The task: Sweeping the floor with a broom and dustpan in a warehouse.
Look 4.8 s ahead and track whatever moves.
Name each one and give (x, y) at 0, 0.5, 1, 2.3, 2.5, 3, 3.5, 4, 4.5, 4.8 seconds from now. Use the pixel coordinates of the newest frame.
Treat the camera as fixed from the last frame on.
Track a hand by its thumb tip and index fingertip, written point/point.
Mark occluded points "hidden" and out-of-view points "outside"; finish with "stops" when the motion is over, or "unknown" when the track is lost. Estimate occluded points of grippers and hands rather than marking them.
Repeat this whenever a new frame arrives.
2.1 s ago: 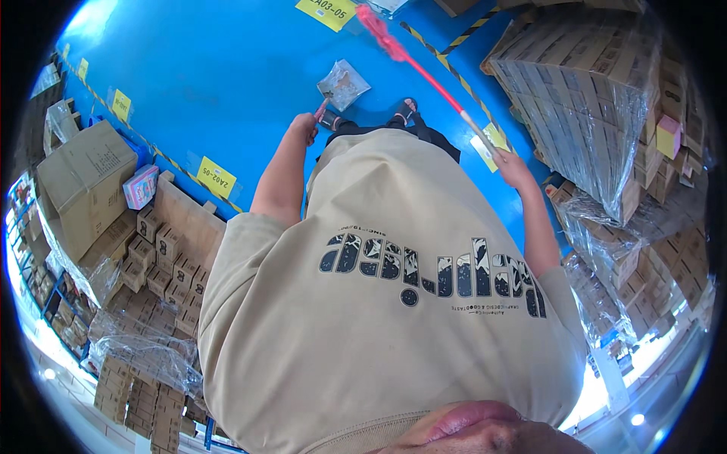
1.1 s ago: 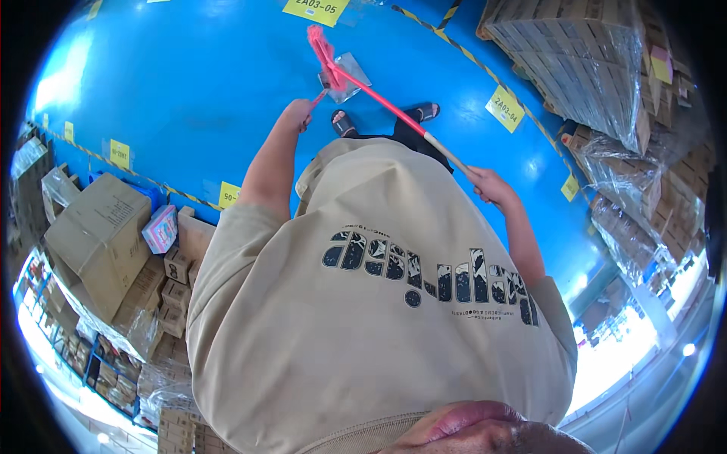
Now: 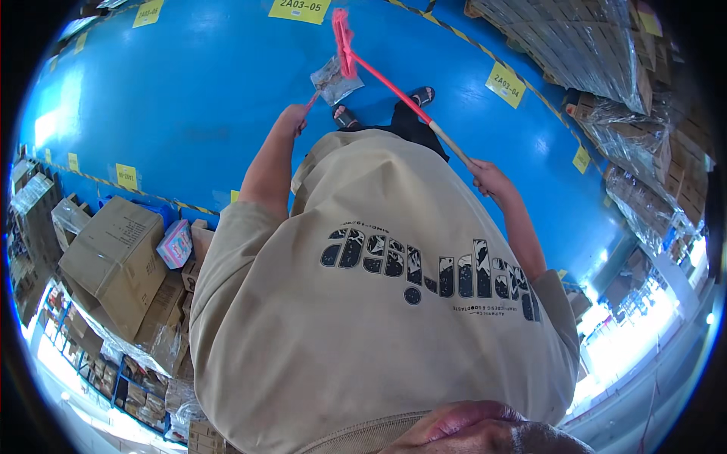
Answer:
red broom: (389, 86) (416, 79) (368, 92) (336, 62) (328, 50) (254, 52) (218, 131) (227, 190) (201, 218) (202, 233)
metal dustpan with long red handle: (333, 83) (329, 86) (318, 94) (304, 103) (289, 102) (243, 121) (253, 197) (256, 259) (280, 265) (297, 267)
left hand: (304, 111)/(304, 120) (296, 125)/(296, 129) (292, 124)/(293, 128) (285, 155)/(288, 157) (288, 158)/(290, 159) (284, 164)/(287, 163) (320, 195)/(322, 196) (326, 237)/(324, 235) (334, 248)/(336, 248) (335, 245)/(338, 246)
right hand: (471, 165)/(466, 167) (468, 149)/(471, 143) (463, 158)/(462, 164) (438, 126)/(439, 114) (425, 102)/(426, 90) (352, 14)/(351, 9) (267, 53)/(262, 49) (231, 118)/(228, 112) (199, 167)/(195, 169) (188, 190)/(187, 189)

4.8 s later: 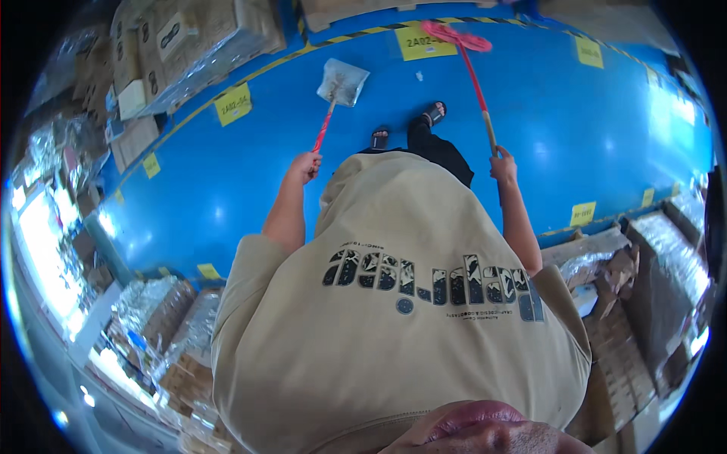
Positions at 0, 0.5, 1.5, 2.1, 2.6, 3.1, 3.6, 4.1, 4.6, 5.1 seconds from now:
red broom: (476, 86) (457, 99) (484, 91) (511, 110) (520, 108) (504, 113) (521, 104) (476, 103) (531, 93) (578, 84)
metal dustpan with long red handle: (340, 90) (367, 96) (388, 84) (439, 64) (441, 66) (441, 65) (432, 70) (420, 71) (444, 55) (477, 36)
left hand: (320, 154)/(317, 156) (339, 124)/(336, 127) (344, 109)/(343, 111) (406, 77)/(408, 80) (406, 81)/(406, 83) (407, 79)/(405, 81) (385, 88)/(384, 89) (378, 89)/(376, 91) (385, 74)/(384, 77) (432, 53)/(430, 56)
right hand: (495, 157)/(497, 146) (494, 177)/(494, 170) (507, 186)/(510, 173) (525, 192)/(527, 183) (537, 204)/(539, 192) (525, 203)/(523, 196) (529, 189)/(531, 186) (523, 190)/(517, 188) (530, 193)/(537, 177) (563, 144)/(568, 139)

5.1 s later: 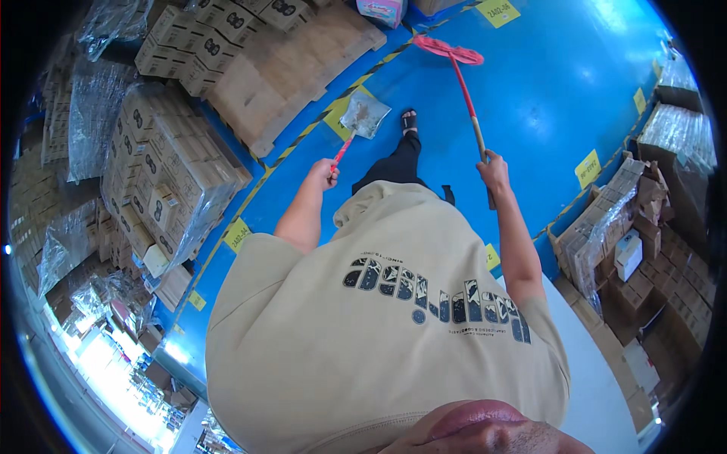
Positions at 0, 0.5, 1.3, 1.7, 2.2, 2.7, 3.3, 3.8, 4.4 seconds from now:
red broom: (465, 93) (452, 47) (491, 86) (517, 51) (533, 12) (520, 7) (492, 44) (512, 92) (490, 66)
metal dustpan with long red handle: (361, 119) (377, 89) (401, 66) (414, 57) (417, 44) (428, 38) (416, 48) (409, 60) (419, 57)
left hand: (336, 161)/(336, 164) (349, 133)/(350, 137) (368, 99)/(368, 104) (373, 86)/(372, 89) (385, 85)/(383, 89) (405, 81)/(406, 85) (386, 91)/(387, 96) (380, 93)/(379, 97) (386, 77)/(385, 79)
right hand: (481, 163)/(486, 152) (479, 90)/(474, 85) (516, 169)/(518, 162) (529, 108)/(526, 105) (542, 43)/(539, 44) (534, 40)/(534, 41) (538, 103)/(532, 96) (545, 159)/(546, 151) (525, 129)/(523, 123)

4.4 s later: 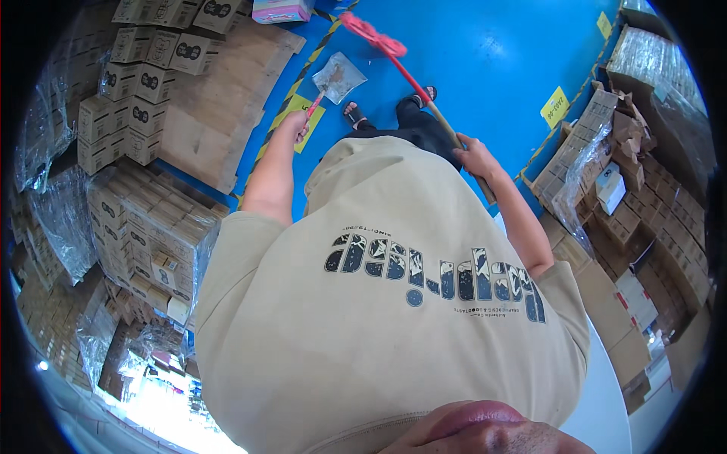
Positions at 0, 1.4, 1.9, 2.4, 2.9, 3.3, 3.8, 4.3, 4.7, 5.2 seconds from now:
red broom: (411, 82) (364, 105) (382, 77) (351, 116) (419, 88) (491, 109) (534, 128) (566, 140) (588, 128) (583, 143)
metal dustpan with long red handle: (335, 82) (314, 99) (310, 109) (307, 120) (318, 112) (368, 61) (445, 33) (522, 44) (545, 44) (575, 49)
left hand: (309, 117)/(308, 121) (299, 127)/(299, 132) (287, 149)/(287, 153) (288, 153)/(289, 157) (283, 155)/(282, 158) (305, 97)/(307, 101) (384, 40)/(384, 42) (477, 31)/(479, 34) (512, 21)/(513, 24) (550, 21)/(548, 22)
right hand: (458, 150)/(457, 137) (443, 159)/(437, 146) (451, 144)/(448, 125) (442, 158)/(430, 146) (470, 173)/(469, 153) (476, 186)/(478, 182) (500, 179)/(498, 183) (540, 186)/(534, 193) (571, 162)/(564, 168) (563, 170)/(557, 177)

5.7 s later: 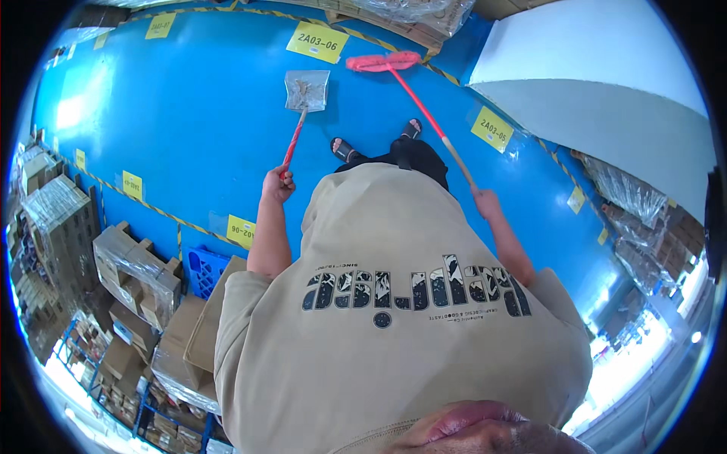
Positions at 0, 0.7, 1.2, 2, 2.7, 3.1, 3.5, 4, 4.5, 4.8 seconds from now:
red broom: (415, 100) (434, 112) (469, 113) (524, 77) (509, 56) (523, 54) (524, 45) (509, 54) (501, 92) (514, 67)
metal dustpan with long red handle: (306, 96) (331, 101) (352, 90) (356, 80) (367, 88) (370, 83) (389, 73) (390, 95) (392, 74) (401, 71)
left hand: (284, 165)/(286, 166) (309, 157)/(311, 159) (319, 145)/(321, 146) (321, 138)/(324, 139) (331, 156)/(331, 159) (333, 148)/(333, 150) (336, 149)/(338, 151) (340, 156)/(341, 159) (340, 137)/(340, 140) (345, 138)/(347, 141)
right hand: (472, 186)/(477, 202) (480, 198)/(483, 218) (496, 246)/(499, 256) (522, 158)/(520, 166) (502, 138)/(504, 139) (521, 124)/(521, 125) (533, 107)/(533, 105) (513, 111)/(514, 111) (507, 183)/(506, 186) (506, 134)/(505, 138)

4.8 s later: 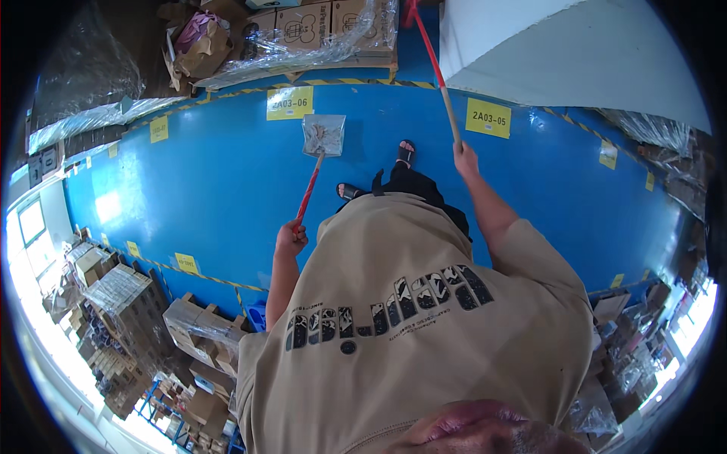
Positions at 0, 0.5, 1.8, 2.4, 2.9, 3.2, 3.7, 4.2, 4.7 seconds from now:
red broom: (436, 67) (429, 89) (432, 62) (435, 112) (431, 121) (429, 122) (425, 132) (423, 140) (419, 117)
metal dustpan with long red handle: (323, 142) (322, 159) (324, 164) (342, 132) (346, 138) (337, 149) (339, 145) (341, 145) (337, 131)
left hand: (298, 219)/(300, 220) (300, 222)/(301, 224) (303, 232)/(305, 233) (316, 181)/(317, 185) (320, 180)/(319, 183) (317, 188)/(318, 193) (320, 190)/(320, 195) (321, 189)/(321, 193) (315, 177)/(315, 182)
right hand: (456, 143)/(460, 146) (451, 167)/(452, 175) (454, 122)/(457, 124) (469, 203)/(470, 209) (473, 226)/(475, 222) (467, 217)/(467, 216) (483, 236)/(481, 237) (479, 230)/(477, 237) (460, 189)/(461, 181)

